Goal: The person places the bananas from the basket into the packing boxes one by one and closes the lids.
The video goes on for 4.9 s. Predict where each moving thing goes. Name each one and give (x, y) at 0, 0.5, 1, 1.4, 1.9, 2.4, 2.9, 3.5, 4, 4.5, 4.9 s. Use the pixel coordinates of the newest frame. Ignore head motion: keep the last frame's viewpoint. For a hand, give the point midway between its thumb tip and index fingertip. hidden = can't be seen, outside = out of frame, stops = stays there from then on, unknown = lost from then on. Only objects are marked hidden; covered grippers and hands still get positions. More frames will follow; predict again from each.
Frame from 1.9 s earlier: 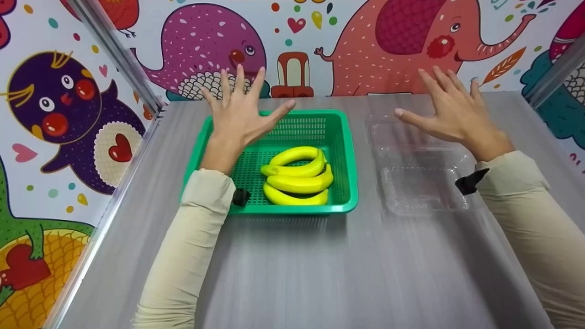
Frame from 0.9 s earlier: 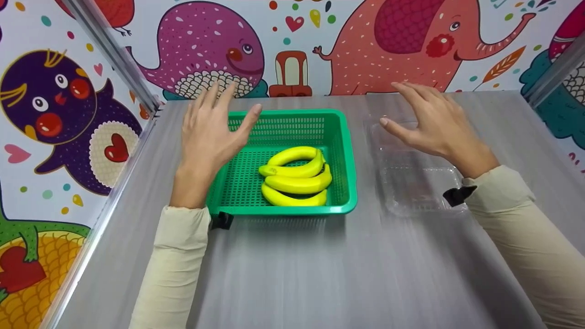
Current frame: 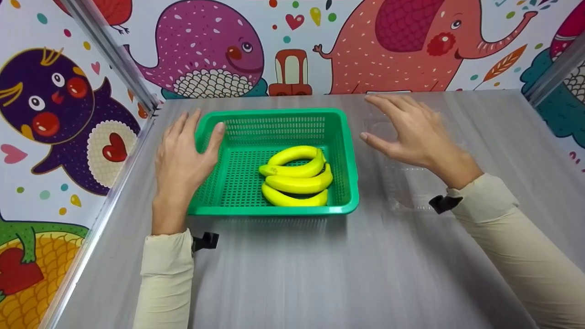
yellow banana: (301, 185) (301, 185) (301, 185) (301, 185) (301, 185) (296, 185) (296, 185) (297, 186) (296, 178) (291, 165) (296, 155)
left hand: (211, 121) (200, 124) (193, 130) (199, 145) stops
right hand: (365, 123) (346, 137) (320, 159) (312, 172) (301, 186) (301, 191) (303, 193) (305, 191) (306, 187) (301, 173) (308, 164)

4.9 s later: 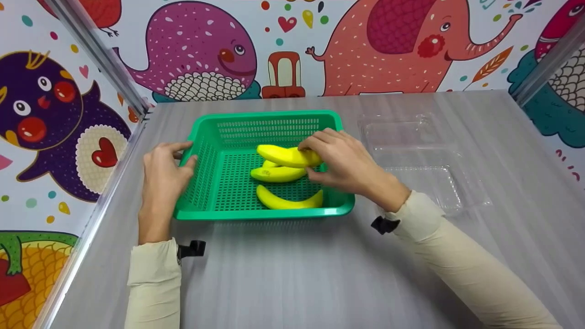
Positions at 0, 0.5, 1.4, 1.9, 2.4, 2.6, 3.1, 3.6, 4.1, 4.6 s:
yellow banana: (292, 157) (314, 146) (352, 147) (372, 151) (388, 157) (395, 159) (404, 164) (409, 168) (409, 174) (409, 178)
right hand: (304, 166) (326, 156) (363, 157) (384, 162) (399, 167) (404, 169) (413, 174) (418, 178) (419, 184) (417, 187)

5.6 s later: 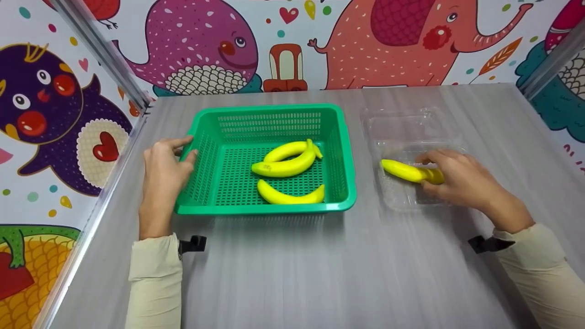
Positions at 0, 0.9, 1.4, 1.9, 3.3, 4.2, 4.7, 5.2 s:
right hand: (418, 179) (378, 158) (347, 158) (318, 168) (288, 201) (291, 206) stops

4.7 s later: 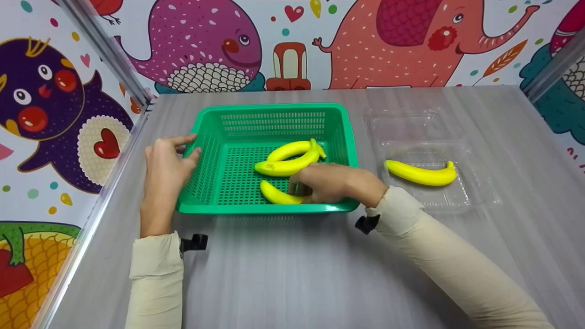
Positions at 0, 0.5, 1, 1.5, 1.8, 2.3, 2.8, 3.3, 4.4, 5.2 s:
yellow banana: (288, 199) (288, 198) (287, 193) (291, 185) (297, 181) (303, 174) (315, 165) (336, 159) (386, 166) (414, 179)
right hand: (295, 205) (296, 204) (295, 200) (299, 190) (304, 187) (313, 181) (324, 173) (343, 167) (390, 173) (416, 186)

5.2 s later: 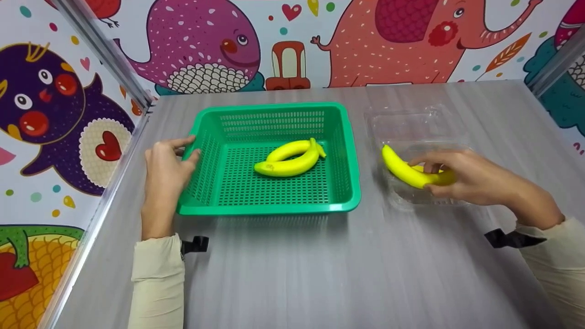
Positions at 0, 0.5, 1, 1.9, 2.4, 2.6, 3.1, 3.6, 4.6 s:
yellow banana: (414, 177) (424, 186) (420, 188) (418, 189) (418, 190) (419, 190) (422, 194) stops
right hand: (417, 184) (426, 193) (427, 197) (428, 199) (426, 200) (427, 199) (422, 188) (407, 170) (347, 161)

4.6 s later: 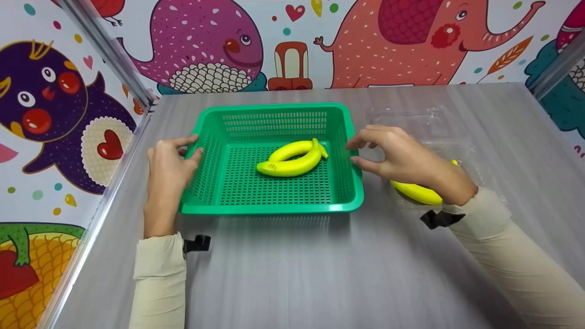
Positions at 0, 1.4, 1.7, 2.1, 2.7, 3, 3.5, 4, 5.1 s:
yellow banana with a dark mark: (293, 167) (293, 167) (293, 167) (294, 168) (297, 170) (297, 169) (295, 167) (295, 159) (338, 134)
right hand: (350, 161) (305, 167) (301, 168) (298, 171) (301, 175) (302, 173) (301, 169) (306, 163) (351, 144)

